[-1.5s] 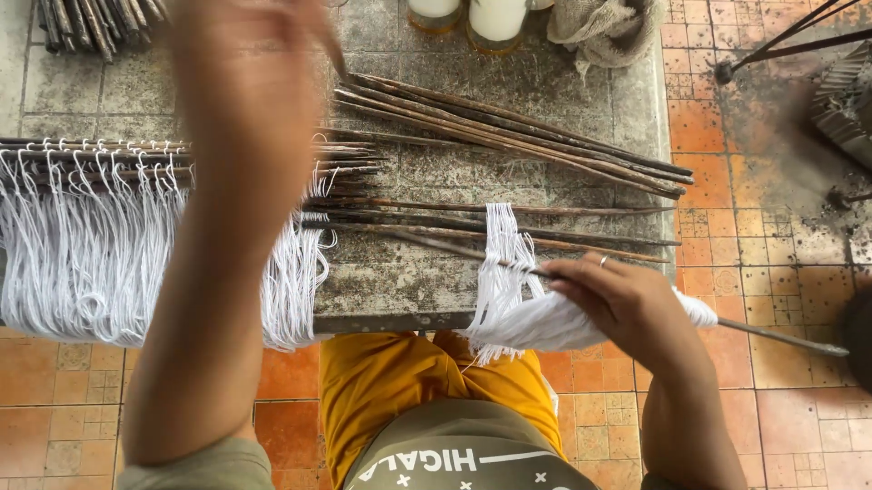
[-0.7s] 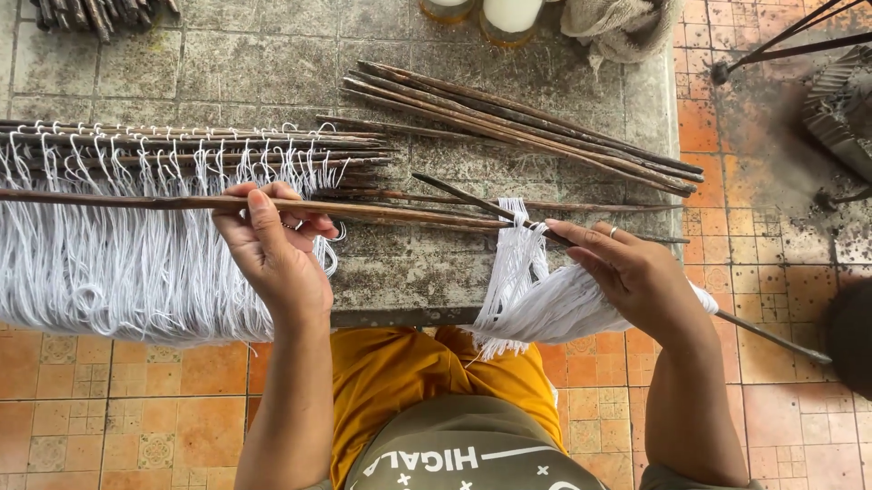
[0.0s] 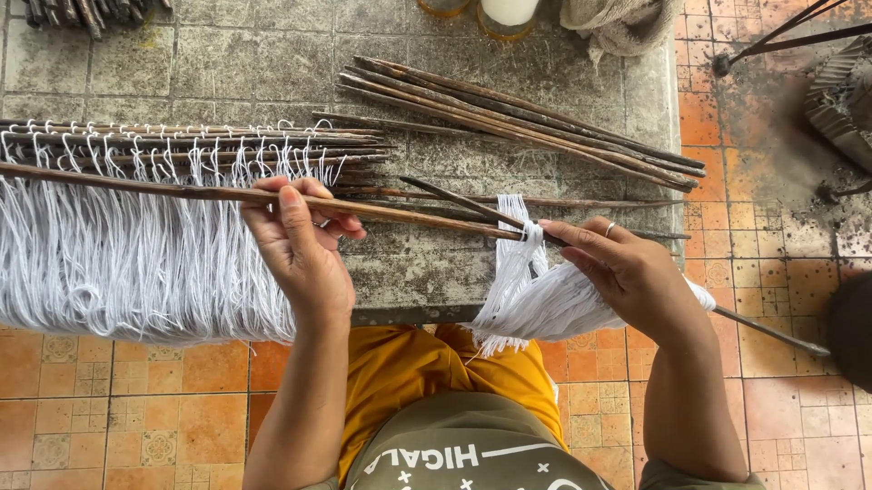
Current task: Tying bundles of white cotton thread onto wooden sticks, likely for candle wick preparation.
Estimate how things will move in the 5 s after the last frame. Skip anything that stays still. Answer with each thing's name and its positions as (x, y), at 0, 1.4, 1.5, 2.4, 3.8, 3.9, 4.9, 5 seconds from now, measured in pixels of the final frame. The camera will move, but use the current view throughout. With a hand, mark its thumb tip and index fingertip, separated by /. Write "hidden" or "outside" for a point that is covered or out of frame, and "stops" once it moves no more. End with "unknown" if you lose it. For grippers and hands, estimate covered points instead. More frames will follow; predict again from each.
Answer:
long wooden stick with a dark tip: (617, 268) outside outside (525, 244) (490, 212) (489, 212) (476, 207) (477, 206)
large bundle of white thread: (575, 299) (659, 472) (659, 476) (535, 320) (515, 275) (514, 276) (504, 276) (502, 277)
brown wooden stick: (262, 197) (532, 288) (509, 234) (503, 211) hidden hidden hidden hidden
small bundle of white thread: (518, 272) (530, 329) (525, 294) hidden hidden hidden hidden hidden
small bundle of white thread: hidden hidden hidden hidden (445, 243) (444, 244) (417, 261) (419, 261)
left hand: (285, 196)/(283, 187) (502, 285)/(508, 272) (511, 239)/(515, 227) (490, 338)/(526, 334) (450, 233)/(444, 227) (450, 233)/(443, 221) (415, 240)/(422, 224) (426, 235)/(430, 223)
right hand: (569, 253)/(544, 225) outside outside (480, 258)/(445, 236) (477, 228)/(460, 200) (477, 228)/(460, 200) (441, 224)/(430, 195) (427, 225)/(423, 193)

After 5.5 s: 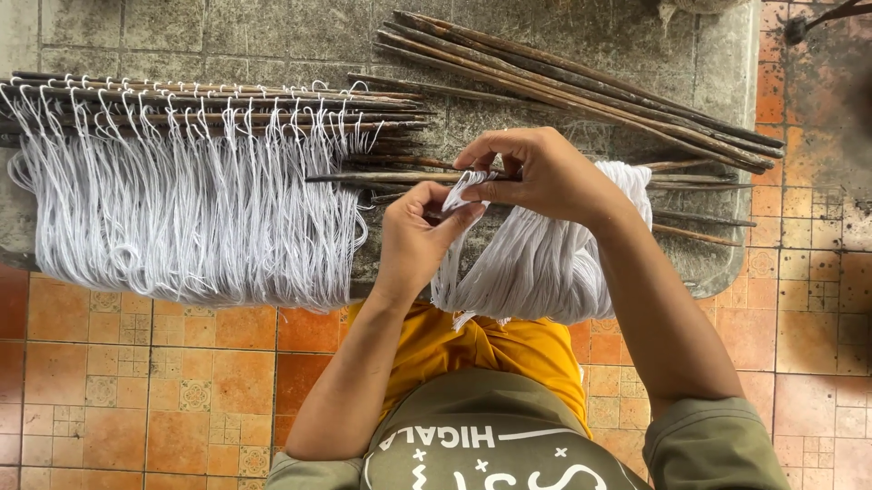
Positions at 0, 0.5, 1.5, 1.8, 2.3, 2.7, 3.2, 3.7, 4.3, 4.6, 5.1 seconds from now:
long wooden stick with a dark tip: (529, 178) (521, 174) (516, 164) (511, 165) (518, 167) (508, 165) stops
left hand: (486, 210)/(464, 197) (483, 203)/(462, 168) (462, 332)/(483, 347) (411, 367)/(393, 367) (476, 209)/(477, 185) (482, 218)/(470, 195) (458, 208)/(457, 195) (456, 201)/(453, 192) (454, 197)/(441, 192) (471, 211)/(462, 202) (474, 207)/(465, 204)
right hand: (462, 195)/(461, 165) (464, 191)/(460, 161) (467, 178)/(466, 158) (475, 194)/(457, 165) (472, 184)/(470, 162) (457, 190)/(449, 160) (450, 192)/(447, 156) (450, 191)/(444, 156) (454, 192)/(449, 158) stops

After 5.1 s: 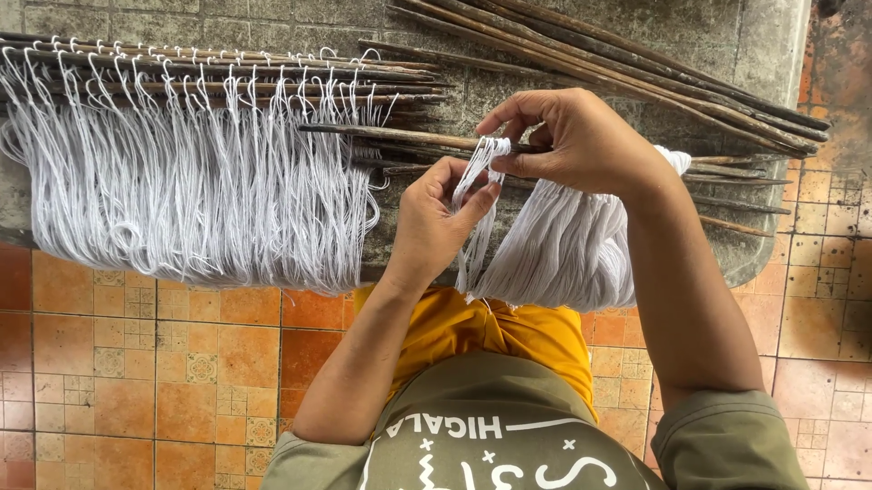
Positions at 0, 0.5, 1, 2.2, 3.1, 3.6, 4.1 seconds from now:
long wooden stick with a dark tip: (531, 150) (532, 153) (533, 150) (532, 149) (535, 150) (547, 150) (688, 233)
large bundle of white thread: (575, 241) (574, 242) (574, 241) (572, 238) (574, 240) (577, 241) (617, 274)
small bundle of white thread: (478, 211) (477, 212) (473, 211) (461, 205) (454, 203) (456, 205) (498, 245)
left hand: (497, 189)/(487, 186) (484, 185)/(482, 190) (481, 186)/(476, 196) (473, 179)/(449, 185) (475, 174)/(471, 180) (462, 185)/(477, 188) (488, 265)/(537, 233)
right hand: (493, 169)/(479, 136) (497, 174)/(475, 131) (491, 173)/(471, 131) (496, 170)/(476, 124) (496, 167)/(477, 125) (505, 168)/(489, 135) (584, 237)/(575, 216)

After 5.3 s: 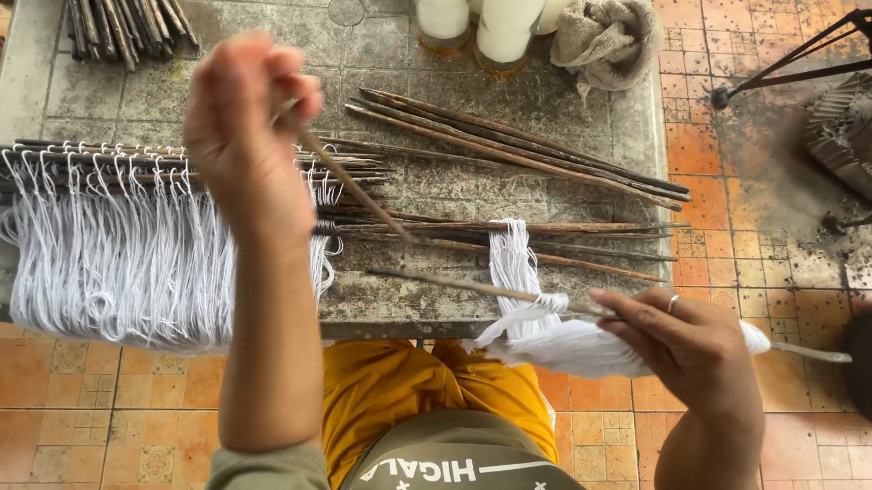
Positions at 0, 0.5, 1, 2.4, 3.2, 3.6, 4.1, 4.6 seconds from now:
long wooden stick with a dark tip: (609, 312) (632, 263) (631, 271) (576, 295) (643, 488) (606, 452) (573, 405) (480, 206)
large bundle of white thread: (606, 346) (605, 313) (601, 314) (564, 328) (624, 439) (613, 399) (598, 363) (508, 285)
brown wooden stick: (311, 143) (265, 221) (285, 212) (430, 188) (405, 347) (491, 221) (496, 212) hidden
small bundle of white thread: (520, 320) (532, 279) (528, 284) (437, 259) (437, 369) (484, 276) (478, 283) hidden
left hand: (267, 70)/(289, 69) (258, 211)/(278, 215) (282, 204)/(302, 206) (386, 218)/(386, 212) (395, 341)/(396, 323) (476, 215)/(486, 220) (514, 247)/(507, 194) (438, 254)/(472, 235)
right hand: (609, 324)/(600, 293) (615, 273)/(609, 246) (608, 279)/(601, 249) (534, 292)/(522, 254) outside/(560, 464) (575, 472)/(535, 434) (553, 426)/(513, 398) (447, 224)/(430, 206)

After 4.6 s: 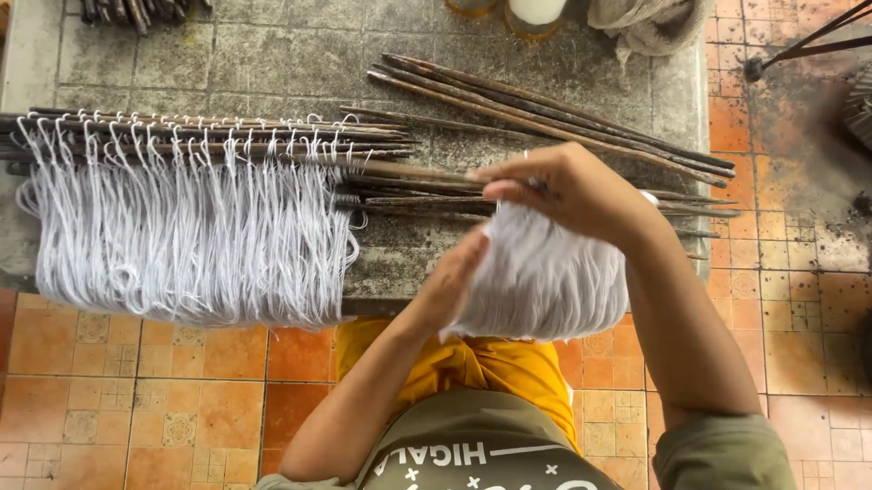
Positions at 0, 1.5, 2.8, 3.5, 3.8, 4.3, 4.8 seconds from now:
long wooden stick with a dark tip: (531, 186) (492, 188) (487, 187) (484, 181) (481, 183) (492, 183) (496, 185)
large bundle of white thread: (556, 272) (542, 267) (528, 262) (520, 259) (519, 260) (526, 258) (530, 259)
small bundle of white thread: hidden (456, 209) (446, 245) (443, 240) stops
left hand: (481, 238)/(512, 217) (506, 210)/(492, 208) (449, 236)/(459, 229) (457, 229)/(441, 203) (471, 219)/(456, 198) (463, 207)/(449, 174) (466, 209)/(454, 165)
right hand: (494, 205)/(475, 185) (509, 212)/(495, 172) (441, 199)/(432, 171) (435, 199)/(429, 178) (431, 205)/(425, 179) (461, 202)/(443, 162) (470, 201)/(450, 152)

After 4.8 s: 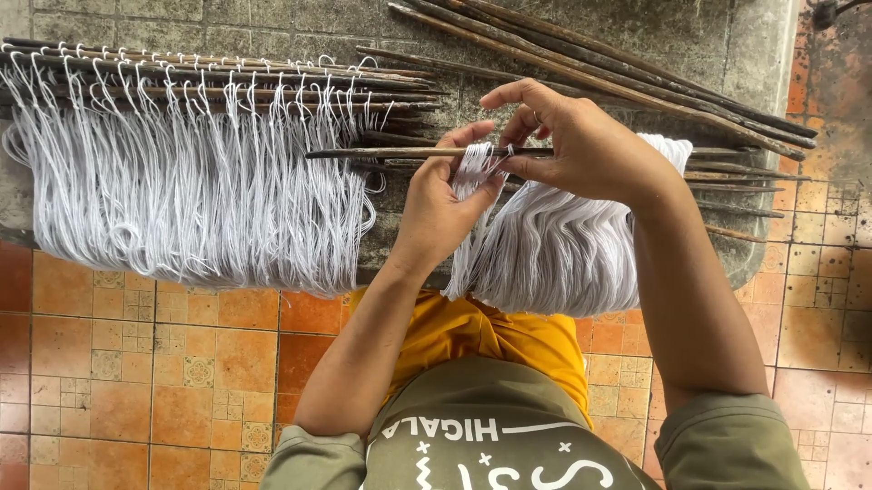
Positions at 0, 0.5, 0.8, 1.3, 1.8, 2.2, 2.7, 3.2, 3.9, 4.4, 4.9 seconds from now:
left hand: (500, 180)/(489, 127) (484, 172)/(483, 128) (477, 167)/(479, 133) (477, 224)/(469, 187) (483, 192)/(481, 183) (483, 203)/(471, 175) (465, 199)/(459, 180) (460, 195)/(450, 183) (456, 188)/(445, 186) (464, 185)/(463, 183) (472, 187)/(466, 174)
right hand: (505, 171)/(486, 111) (499, 175)/(483, 122) (547, 177)/(524, 130) (471, 176)/(456, 134) (466, 173)/(455, 146) (474, 189)/(448, 141) (463, 176)/(450, 147) (463, 174)/(449, 139) (472, 176)/(457, 135) stops

